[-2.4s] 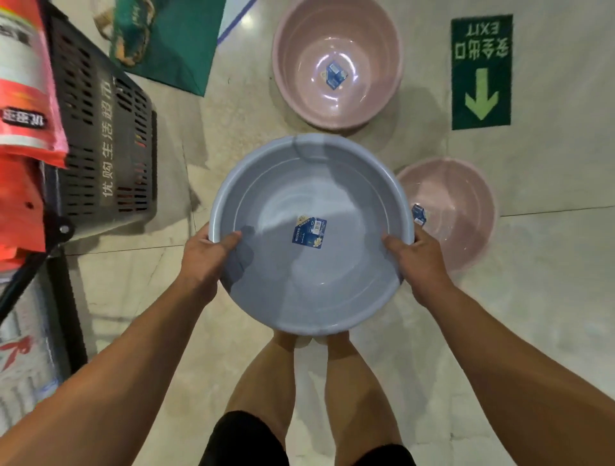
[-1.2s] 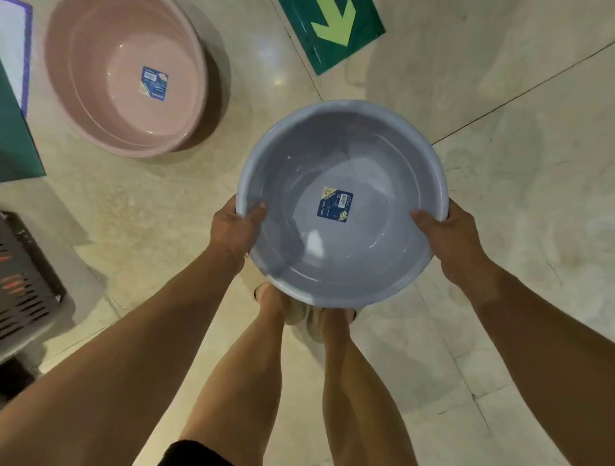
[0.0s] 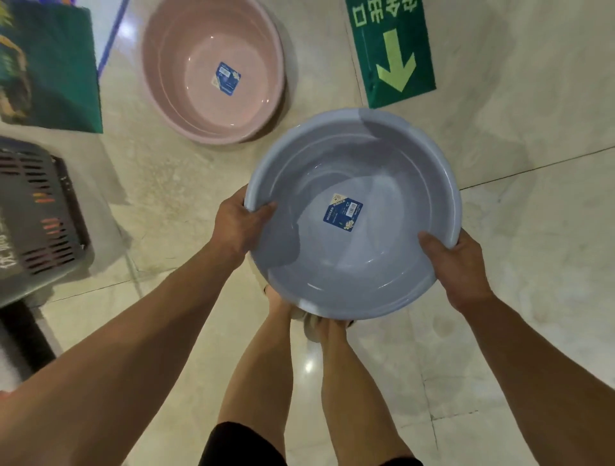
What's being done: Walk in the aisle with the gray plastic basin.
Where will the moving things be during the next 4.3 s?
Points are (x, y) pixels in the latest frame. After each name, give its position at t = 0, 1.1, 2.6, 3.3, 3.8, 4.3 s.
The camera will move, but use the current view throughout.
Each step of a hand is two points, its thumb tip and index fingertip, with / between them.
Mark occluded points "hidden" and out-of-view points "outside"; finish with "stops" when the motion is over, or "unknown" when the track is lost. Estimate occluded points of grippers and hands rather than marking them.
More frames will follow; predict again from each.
gray plastic basin: (353, 213) (128, 20) (192, 44) hidden hidden hidden
left hand: (273, 205)/(268, 190) (22, 46)/(27, 55) (129, 68)/(126, 48) unknown
right hand: (422, 233)/(427, 222) outside (246, 30)/(252, 22) unknown

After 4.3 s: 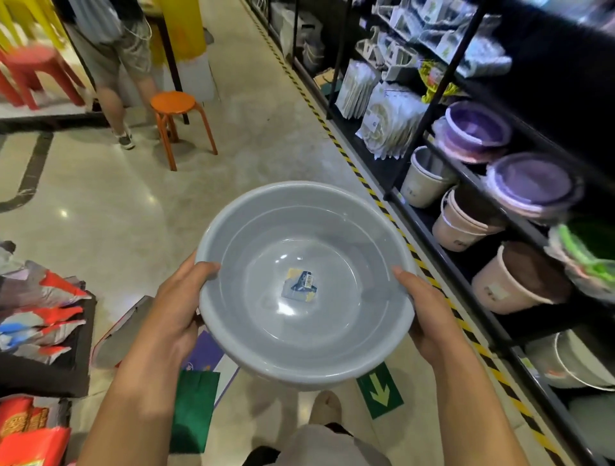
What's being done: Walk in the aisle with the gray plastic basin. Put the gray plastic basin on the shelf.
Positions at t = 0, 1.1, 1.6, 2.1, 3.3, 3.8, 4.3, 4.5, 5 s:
gray plastic basin: (306, 282) (398, 157) (424, 111) (455, 90) (508, 67) (525, 69) (529, 57) (529, 57) (537, 57)
left hand: (221, 270)/(226, 248) (350, 135)/(353, 132) (389, 83)/(393, 85) (425, 66)/(429, 65) (485, 50)/(494, 47) (507, 49)/(508, 55) (503, 50)/(510, 46) (501, 56)/(512, 45) (512, 57)/(519, 49)
right hand: (391, 270)/(381, 269) (457, 159)/(449, 164) (476, 120)/(471, 126) (503, 98)/(499, 101) (541, 75)/(540, 80) (564, 73)/(557, 78) (540, 74)/(557, 69) (531, 77)/(555, 68) (541, 73)/(563, 68)

